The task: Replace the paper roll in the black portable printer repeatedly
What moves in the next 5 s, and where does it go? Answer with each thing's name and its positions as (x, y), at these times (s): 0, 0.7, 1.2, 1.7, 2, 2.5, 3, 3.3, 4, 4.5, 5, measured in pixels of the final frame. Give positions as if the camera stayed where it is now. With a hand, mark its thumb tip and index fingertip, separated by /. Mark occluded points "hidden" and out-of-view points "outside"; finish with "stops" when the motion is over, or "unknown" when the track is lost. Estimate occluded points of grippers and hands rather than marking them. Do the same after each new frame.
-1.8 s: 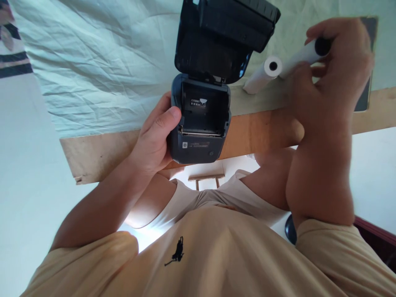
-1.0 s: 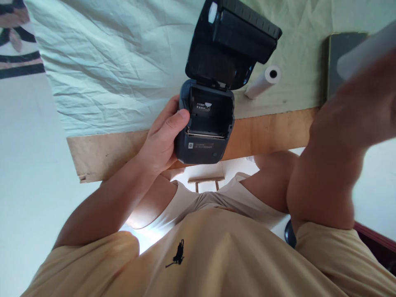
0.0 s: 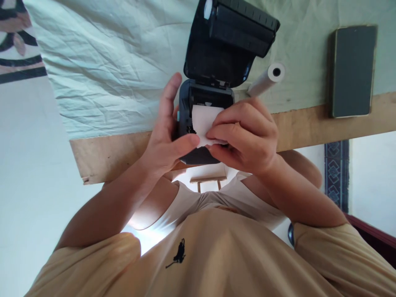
thin white paper roll with wide black core: (207, 122) (209, 127) (207, 150) (205, 152) (205, 150) (205, 150) (206, 149) (205, 149) (204, 146) (205, 144) (205, 148)
left hand: (195, 135)/(190, 81) (203, 150)/(190, 77) (191, 122)/(203, 93) unknown
right hand: (205, 144)/(209, 137) (266, 124)/(284, 75) (222, 134)/(223, 82) (215, 144)/(218, 88) (217, 140)/(220, 89) (217, 137)/(220, 89) (218, 136)/(221, 89) (217, 138)/(219, 89) (217, 128)/(220, 85) (215, 125)/(220, 83) (213, 130)/(208, 91)

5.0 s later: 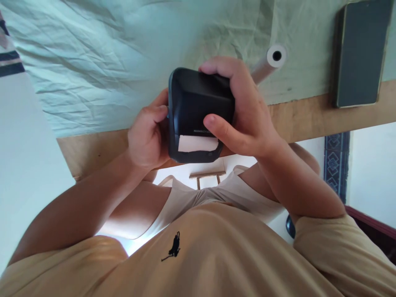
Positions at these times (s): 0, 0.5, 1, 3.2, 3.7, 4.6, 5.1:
black portable printer: (199, 115) (203, 119) (198, 112) (199, 106) (200, 105) (197, 107) (199, 104)
thin white paper roll with wide black core: (198, 144) (200, 145) (198, 138) (200, 134) (196, 134) (201, 112) (211, 126)
left hand: (179, 102)/(181, 90) (181, 92)/(194, 91) (164, 79)/(194, 74) (166, 92)/(181, 99) (162, 89)/(177, 106) (178, 97)/(194, 94) (179, 98)/(198, 102)
right hand: (205, 124)/(198, 79) (207, 130)/(201, 80) (208, 125)/(203, 74) (208, 122)/(210, 63) unknown

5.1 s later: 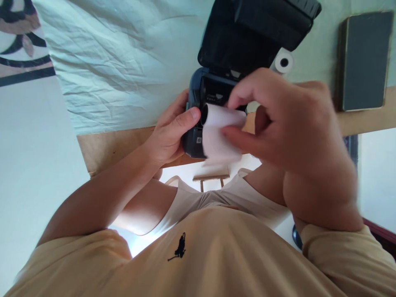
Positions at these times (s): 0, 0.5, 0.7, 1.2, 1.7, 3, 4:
thin white paper roll with wide black core: (223, 124) (355, 47) (336, 47) (315, 49) (320, 47) stops
thicker white paper roll with narrow core: (282, 63) (282, 63) (282, 63) (282, 63) (282, 63) (261, 84) (270, 94)
left hand: (197, 97)/(211, 102) (195, 95)/(210, 98) (193, 96)/(210, 98) (204, 58)/(231, 77) (178, 94)/(213, 95) (194, 94)/(211, 97) (193, 96)/(208, 95)
right hand: (227, 133)/(233, 114) (345, 30)/(354, 40) (300, 56)/(328, 61) (288, 70)/(305, 41) (284, 82)/(295, 31) (245, 94)/(251, 89) (255, 118)/(267, 66)

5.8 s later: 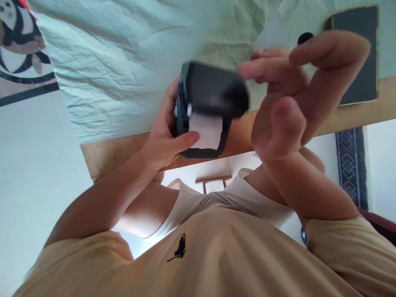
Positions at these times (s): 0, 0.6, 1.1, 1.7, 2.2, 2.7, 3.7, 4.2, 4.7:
thicker white paper roll with narrow core: (205, 131) (201, 147) (203, 144) (203, 143) (203, 144) (205, 142) (208, 116) (206, 116) (212, 124)
left hand: (201, 139)/(185, 81) (186, 110)/(193, 95) (181, 98)/(191, 98) (177, 106)/(187, 109) (176, 105)/(184, 105) (178, 104)/(183, 108) (181, 102)/(196, 97) (182, 99)/(198, 104) (177, 103)/(197, 104)
right hand: (287, 101)/(286, 54) (206, 136)/(206, 81) (224, 112)/(209, 83) (229, 112)/(211, 76) (225, 118)/(210, 75) (222, 117)/(208, 76) (221, 99)/(235, 36) (213, 99)/(221, 106) (220, 129)/(210, 111)

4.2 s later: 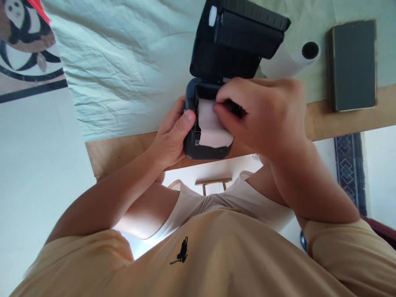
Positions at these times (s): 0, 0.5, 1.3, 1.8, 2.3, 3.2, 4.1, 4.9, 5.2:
thin white paper roll with wide black core: (297, 59) (297, 59) (297, 59) (297, 59) (297, 59) (294, 64) (303, 59) (296, 65) (297, 69)
thicker white paper roll with narrow core: (212, 117) (219, 125) (277, 88) (262, 84) (257, 86) stops
left hand: (193, 99)/(206, 105) (188, 104)/(206, 105) (187, 100)/(206, 98) (183, 102)/(207, 97) (183, 104)/(209, 97) (186, 102)/(211, 98) (189, 106)/(210, 93) (182, 102)/(211, 95) (183, 103)/(211, 93)
right hand: (221, 101)/(228, 108) (227, 129)/(218, 112) (246, 95)/(265, 92) (239, 95)/(251, 78) unknown

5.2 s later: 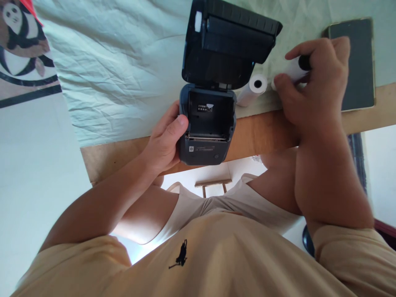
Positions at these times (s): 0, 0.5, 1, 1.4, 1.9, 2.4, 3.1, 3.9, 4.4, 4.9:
thin white paper roll with wide black core: (292, 71) (294, 67) (235, 112) (205, 110) (203, 111) (206, 117) (203, 125) (206, 132) (210, 133) (208, 149)
left hand: (176, 108)/(205, 97) (180, 113)/(204, 101) (186, 109)/(200, 105) (190, 114)/(199, 103) (189, 117)/(198, 107) (191, 114)/(200, 107) (193, 140)/(189, 88) (201, 149)/(185, 85) (200, 158)/(181, 82) (201, 157)/(178, 83)
right hand: (278, 86)/(281, 59) (285, 86)/(284, 52) (224, 127)/(219, 116) (216, 118)/(217, 119) (214, 117)/(215, 117) (207, 115)/(205, 119) (202, 139)/(199, 139) (209, 141)/(213, 133) unknown

